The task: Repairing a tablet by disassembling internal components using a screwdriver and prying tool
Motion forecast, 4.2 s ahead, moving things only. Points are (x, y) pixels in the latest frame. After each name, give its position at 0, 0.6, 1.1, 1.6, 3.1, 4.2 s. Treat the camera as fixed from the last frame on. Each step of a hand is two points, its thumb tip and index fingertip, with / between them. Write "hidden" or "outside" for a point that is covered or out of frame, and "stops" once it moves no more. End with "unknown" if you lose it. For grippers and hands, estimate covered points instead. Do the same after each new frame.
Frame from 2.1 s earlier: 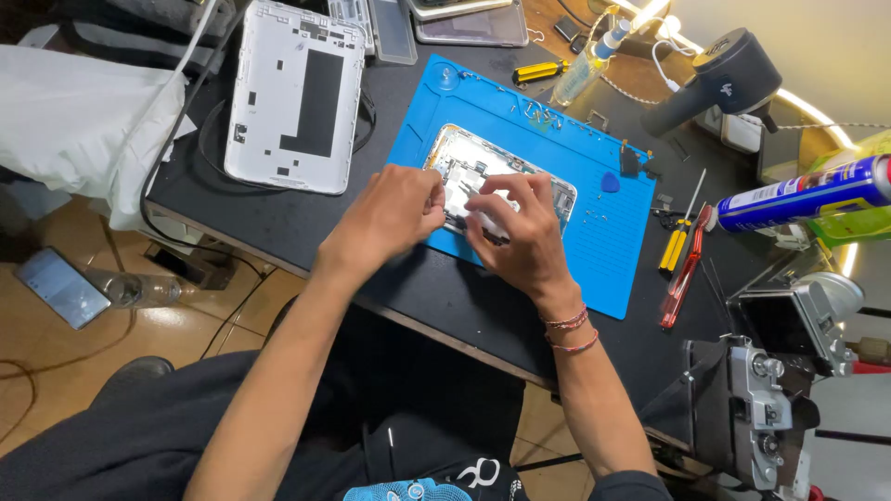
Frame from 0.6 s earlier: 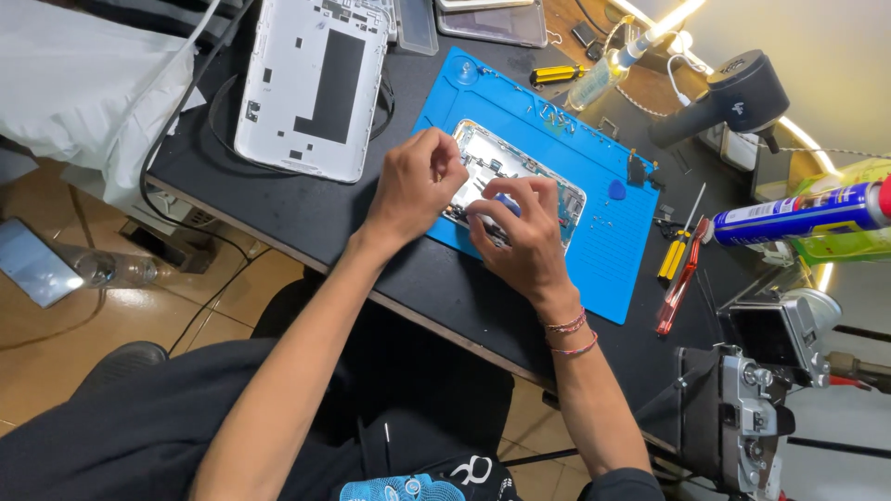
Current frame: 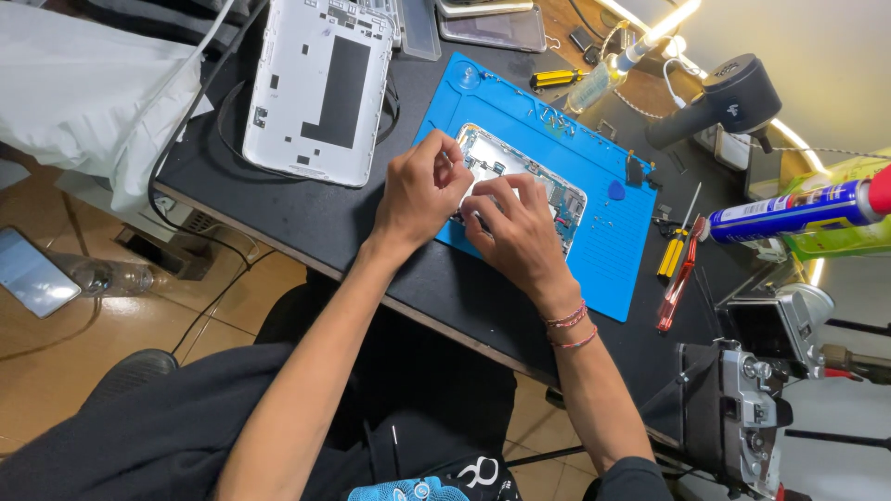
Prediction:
blue-handled screwdriver: hidden hidden hidden (497, 216) (521, 182) (491, 194)
left hand: (459, 168)/(454, 169) (460, 168)/(454, 166) (461, 169)/(457, 168) (458, 168)/(453, 168) (449, 189)/(446, 185) (440, 179)/(440, 179)
right hand: (475, 209)/(469, 211) (475, 204)/(481, 205) (479, 203)/(477, 201) (475, 214)/(472, 210) (521, 183)/(536, 161) (483, 202)/(509, 165)

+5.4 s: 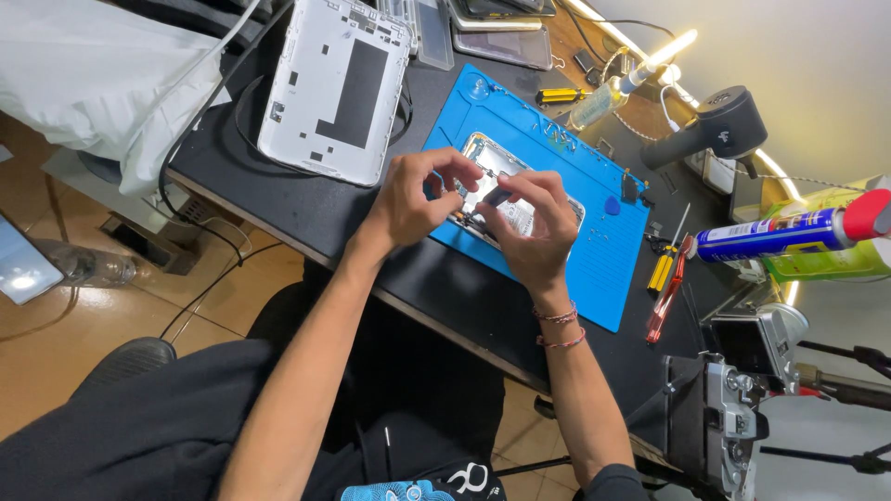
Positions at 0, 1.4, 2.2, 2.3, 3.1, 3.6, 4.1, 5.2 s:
right hand: (479, 200)/(500, 175) (496, 197)/(513, 167) (500, 202)/(499, 195) (485, 209)/(484, 205) (479, 209)/(475, 210) (509, 199)/(508, 201) (589, 197)/(586, 204) (614, 228)/(617, 232)

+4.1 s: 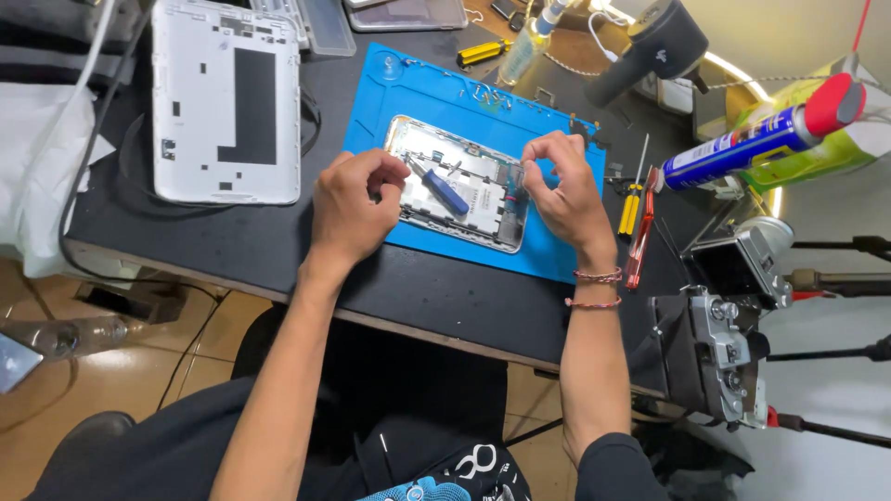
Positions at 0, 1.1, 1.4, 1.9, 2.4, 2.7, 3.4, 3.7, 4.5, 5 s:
blue-handled screwdriver: (439, 186) (439, 186) (439, 186) (439, 186) (439, 186) (437, 189) (467, 196) (554, 164) (611, 182) (594, 189)
right hand: (525, 160)/(524, 169) (567, 183)/(571, 187) (582, 176)/(576, 181) (582, 164)/(572, 177) (462, 187)/(469, 188) (437, 199)/(444, 186) (465, 199)/(462, 190) (553, 167)/(551, 160) (583, 164)/(578, 159) (575, 185)/(576, 193)

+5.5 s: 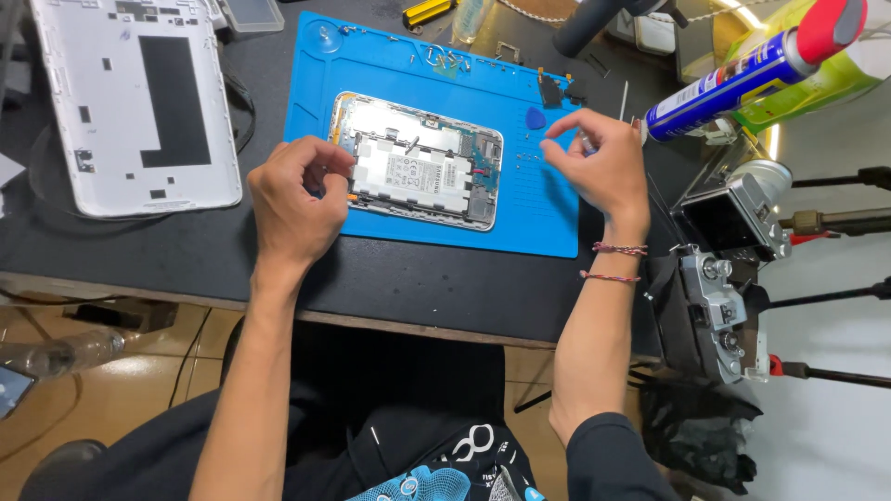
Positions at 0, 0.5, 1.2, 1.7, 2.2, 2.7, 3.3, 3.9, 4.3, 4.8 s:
small metal bracket: (412, 145) (412, 145) (412, 145) (413, 143) hidden hidden (558, 106) stops
left hand: (330, 174)/(350, 169) (314, 171)/(331, 164) (314, 173)/(330, 167) (316, 174)/(333, 169) (316, 179)/(341, 168) (321, 178)/(345, 168) (323, 177)/(336, 170) stops
right hand: (540, 147)/(549, 140) (449, 144)/(428, 101) (430, 158)/(401, 114) (420, 140)/(396, 114) (564, 114)/(568, 79) (596, 101)/(594, 82) (435, 155)/(432, 128) (428, 190)/(458, 128) (399, 178)/(405, 149) (477, 129)/(445, 116)

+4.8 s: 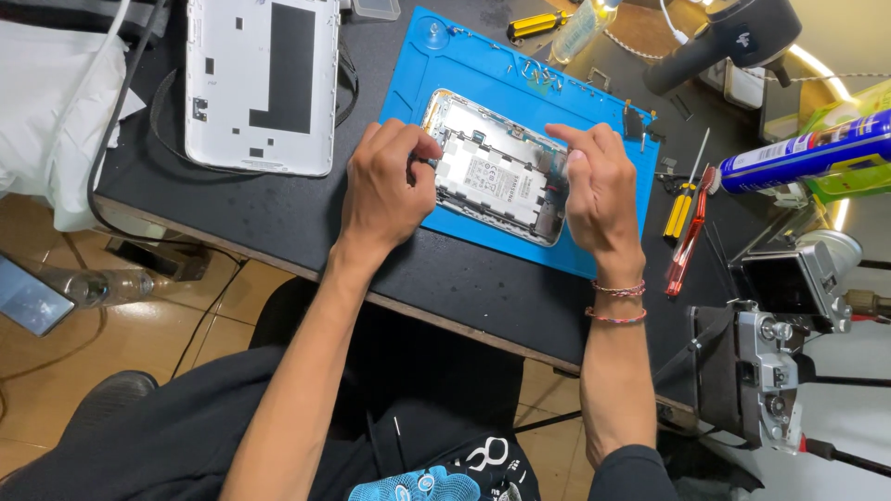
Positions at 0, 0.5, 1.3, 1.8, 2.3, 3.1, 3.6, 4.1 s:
blue-handled screwdriver: hidden hidden hidden (611, 144) (612, 172) (642, 143) (596, 144) (592, 144)
left hand: (415, 165)/(430, 161) (451, 164)/(472, 139) (456, 162)/(472, 130) (466, 153)/(510, 107) (499, 174)/(527, 147) (449, 154)/(495, 123) (447, 157)/(490, 138) (446, 157)/(487, 141)
right hand: (579, 149)/(547, 131) (503, 179)/(515, 145) (507, 176)/(520, 142) (613, 143)/(596, 97) (591, 161)/(593, 139) (628, 136)/(637, 130) (595, 126)/(589, 133) (580, 130)/(581, 136)

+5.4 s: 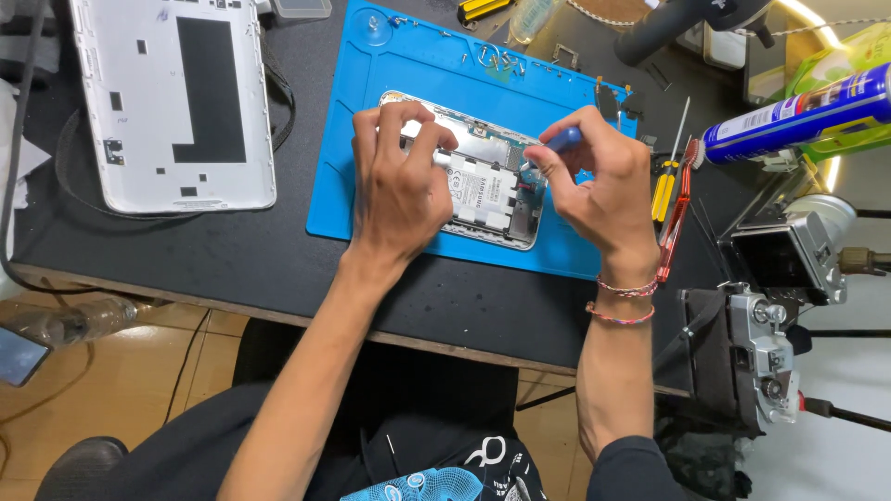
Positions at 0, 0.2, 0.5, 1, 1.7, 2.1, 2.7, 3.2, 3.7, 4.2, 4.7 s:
blue-handled screwdriver: (553, 147) (555, 154) (554, 154) (565, 138) (563, 139) (555, 142) hidden hidden hidden (533, 163) hidden
left hand: (412, 174)/(445, 157) (422, 170)/(458, 153) (501, 176)/(536, 158) (542, 160)/(540, 155) (537, 157)/(535, 159) (536, 165)/(530, 153) (475, 142)/(485, 85) (466, 139)/(473, 92) (467, 145)/(483, 100) (475, 145)/(489, 96) (478, 150)/(492, 101)
right hand: (527, 143)/(545, 142) (529, 157)/(533, 155) (530, 158)/(530, 158) (542, 139)/(559, 128) (541, 144)/(548, 123) (556, 150)/(545, 131) (534, 165)/(558, 178) (524, 165)/(566, 179) (520, 180)/(548, 165) (517, 179)/(522, 159) (534, 156)/(517, 131)

